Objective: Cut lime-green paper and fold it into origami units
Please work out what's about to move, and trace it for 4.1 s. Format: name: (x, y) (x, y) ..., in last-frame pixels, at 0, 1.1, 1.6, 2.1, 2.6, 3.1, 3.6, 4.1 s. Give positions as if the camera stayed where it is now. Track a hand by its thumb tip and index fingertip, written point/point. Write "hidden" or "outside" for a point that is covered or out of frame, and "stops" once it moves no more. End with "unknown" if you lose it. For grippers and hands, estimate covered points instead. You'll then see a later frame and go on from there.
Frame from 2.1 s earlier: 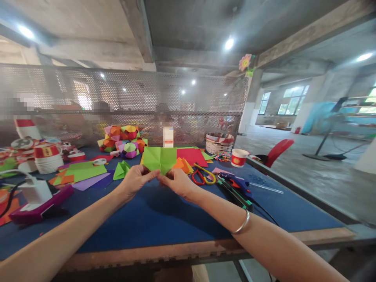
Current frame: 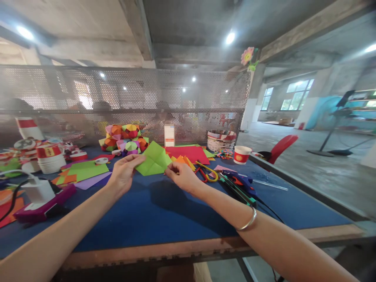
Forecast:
creased lime-green paper: (153, 159) (160, 186) (154, 181) (149, 174) (151, 175) (152, 177) (153, 176) (149, 173)
left hand: (147, 157)/(143, 156) (163, 185)/(164, 184) (161, 177)/(160, 174) (154, 170)/(155, 169) (157, 172)/(158, 173) (161, 175)/(159, 174) (162, 177)/(160, 175) (159, 172)/(155, 170)
right hand: (164, 171)/(167, 175) (162, 171)/(165, 174) (167, 169)/(163, 165) (162, 179)/(155, 183) (157, 178)/(164, 175) (153, 182)/(159, 176) (153, 184)/(160, 174) (155, 175)/(164, 178)

